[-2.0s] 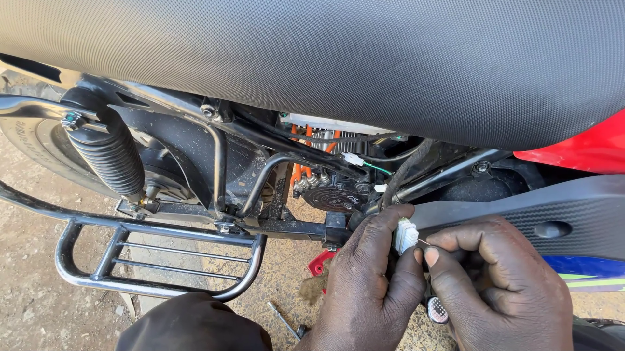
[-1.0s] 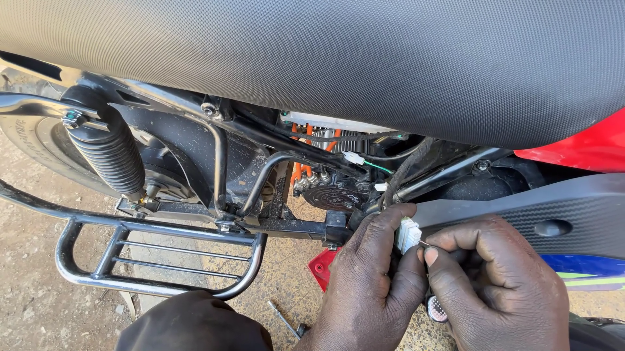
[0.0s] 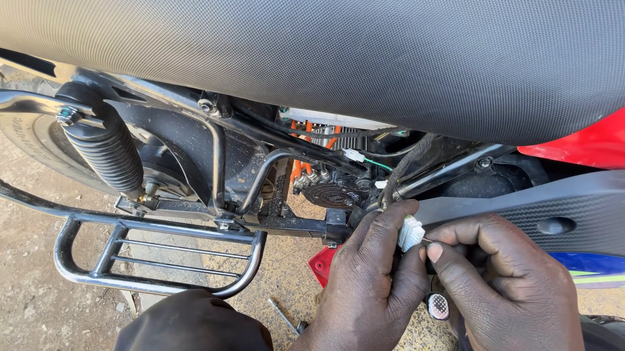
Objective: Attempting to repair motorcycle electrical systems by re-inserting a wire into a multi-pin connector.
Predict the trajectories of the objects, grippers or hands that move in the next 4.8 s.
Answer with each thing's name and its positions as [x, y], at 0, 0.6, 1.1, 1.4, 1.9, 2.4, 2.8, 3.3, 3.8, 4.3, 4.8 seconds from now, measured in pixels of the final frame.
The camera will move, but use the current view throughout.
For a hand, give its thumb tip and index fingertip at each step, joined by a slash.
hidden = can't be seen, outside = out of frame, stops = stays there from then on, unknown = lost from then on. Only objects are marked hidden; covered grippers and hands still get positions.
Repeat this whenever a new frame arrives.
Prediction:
white multi-pin connector: [411, 234] [414, 233] [402, 221] [398, 220] [402, 226] [405, 228] [406, 228] [410, 230] [416, 235] [413, 232] [407, 227]
left hand: [421, 250]/[417, 204] [423, 252]/[415, 198] [411, 236]/[411, 191] [410, 235]/[411, 189] [411, 241]/[407, 192] [414, 244]/[408, 193] [416, 245]/[407, 192] [419, 249]/[412, 195] [421, 257]/[417, 199] [419, 251]/[417, 200] [417, 244]/[414, 200]
right hand: [432, 247]/[431, 251] [435, 248]/[429, 254] [435, 243]/[436, 235] [431, 249]/[430, 226] [428, 248]/[420, 241] [424, 251]/[418, 239] [425, 253]/[423, 236] [428, 249]/[426, 238] [431, 253]/[435, 239] [431, 251]/[436, 236] [432, 247]/[425, 235]

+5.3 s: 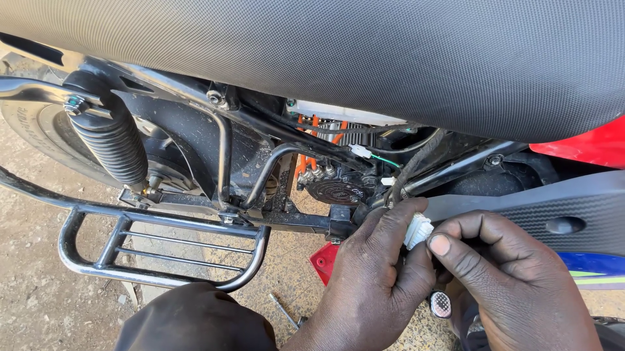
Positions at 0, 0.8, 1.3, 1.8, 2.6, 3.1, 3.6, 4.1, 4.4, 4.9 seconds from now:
left hand: [427, 249]/[426, 202] [422, 244]/[419, 197] [422, 246]/[421, 201] [427, 253]/[425, 205] [426, 252]/[422, 202] [423, 251]/[407, 190] [422, 246]/[395, 177] [417, 245]/[409, 209] [428, 240]/[412, 252] [424, 240]/[411, 246]
right hand: [436, 239]/[433, 247] [447, 239]/[443, 250] [447, 237]/[445, 252] [439, 239]/[439, 248] [433, 241]/[428, 246] [433, 244]/[428, 240] [435, 246]/[427, 247] [435, 243]/[438, 245] stops

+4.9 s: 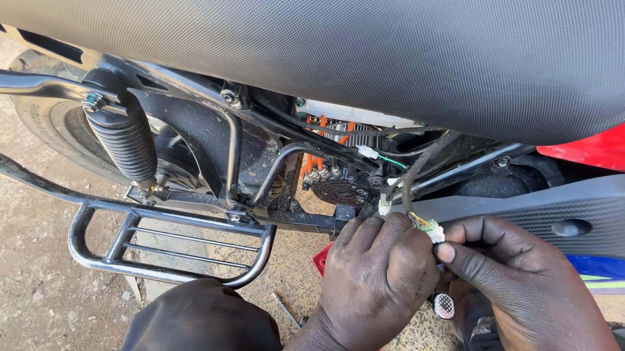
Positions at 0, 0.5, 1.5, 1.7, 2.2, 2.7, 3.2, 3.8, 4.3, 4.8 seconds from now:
white multi-pin connector: [433, 231] [438, 231] [423, 228] [425, 228] [422, 226] [425, 230] [420, 225] stops
left hand: [429, 243]/[416, 248] [434, 241]/[436, 239] [432, 244]/[420, 205] [433, 244]/[428, 205] [430, 244]/[424, 203] [437, 250]/[432, 204] [432, 243]/[430, 202] [434, 242]/[438, 208] [431, 241]/[431, 206] [430, 240]/[429, 209]
right hand: [441, 249]/[444, 250] [445, 246]/[442, 243] [447, 249]/[437, 244] [451, 245]/[440, 242] [451, 247]/[441, 237] [446, 246]/[442, 241] [453, 250]/[456, 252] [453, 248]/[455, 241] [449, 253]/[446, 246] [446, 254]/[440, 245]

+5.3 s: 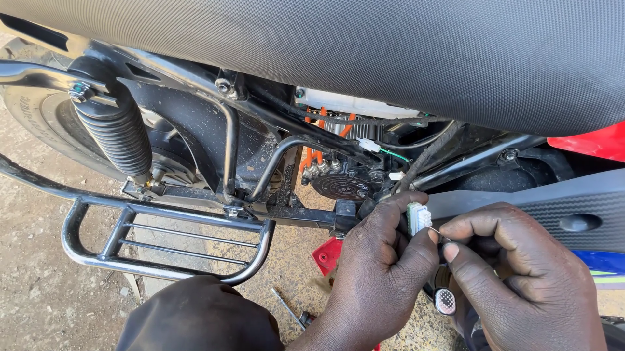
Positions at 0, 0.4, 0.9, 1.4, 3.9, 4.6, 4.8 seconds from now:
white multi-pin connector: [419, 217] [419, 218] [424, 232] [424, 249] [373, 165] [371, 172] [372, 177]
thin bent metal wire: [439, 234] [440, 238] [444, 241] [499, 279] hidden [428, 197] [420, 163]
left hand: [431, 234]/[431, 200] [430, 233]/[432, 203] [439, 250]/[434, 218] [436, 268]/[433, 235] [407, 173]/[384, 163] [411, 186]/[388, 165] [412, 183]/[386, 173]
right hand: [447, 250]/[442, 238] [447, 251]/[440, 240] [457, 253]/[454, 242] [535, 257]/[519, 249] [436, 293]/[386, 270] [462, 190]/[448, 189] [440, 169]/[436, 175]

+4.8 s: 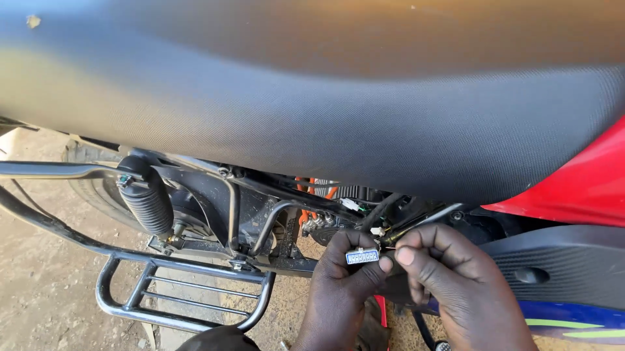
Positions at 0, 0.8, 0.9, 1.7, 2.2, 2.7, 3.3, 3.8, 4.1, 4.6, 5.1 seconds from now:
white multi-pin connector: [362, 256] [368, 256] [368, 257] [380, 267] [392, 278] [385, 275] [379, 274] [385, 279] [384, 277] [376, 274] [383, 278]
thin bent metal wire: [392, 249] [410, 303] [422, 304] [415, 294] [415, 285] [412, 285] [408, 284] [411, 302] [407, 301] [407, 298] [415, 289]
left hand: [389, 261]/[372, 253] [393, 265]/[378, 249] [394, 267]/[380, 248] [411, 285]/[388, 259] [412, 297]/[390, 267] [407, 296]/[387, 264] [413, 300]/[381, 265] [408, 302]/[386, 267] [408, 299]/[385, 266] [411, 300]/[383, 266] [414, 304]/[386, 265]
right hand: [404, 253]/[403, 257] [398, 276]/[399, 279] [403, 280]/[407, 286] [416, 272]/[415, 267] [417, 270]/[415, 273] [415, 274]/[412, 276] [414, 273]/[410, 276] [420, 277]/[416, 278] [415, 278]/[411, 279] [414, 277]/[411, 279] [421, 273]/[422, 277]

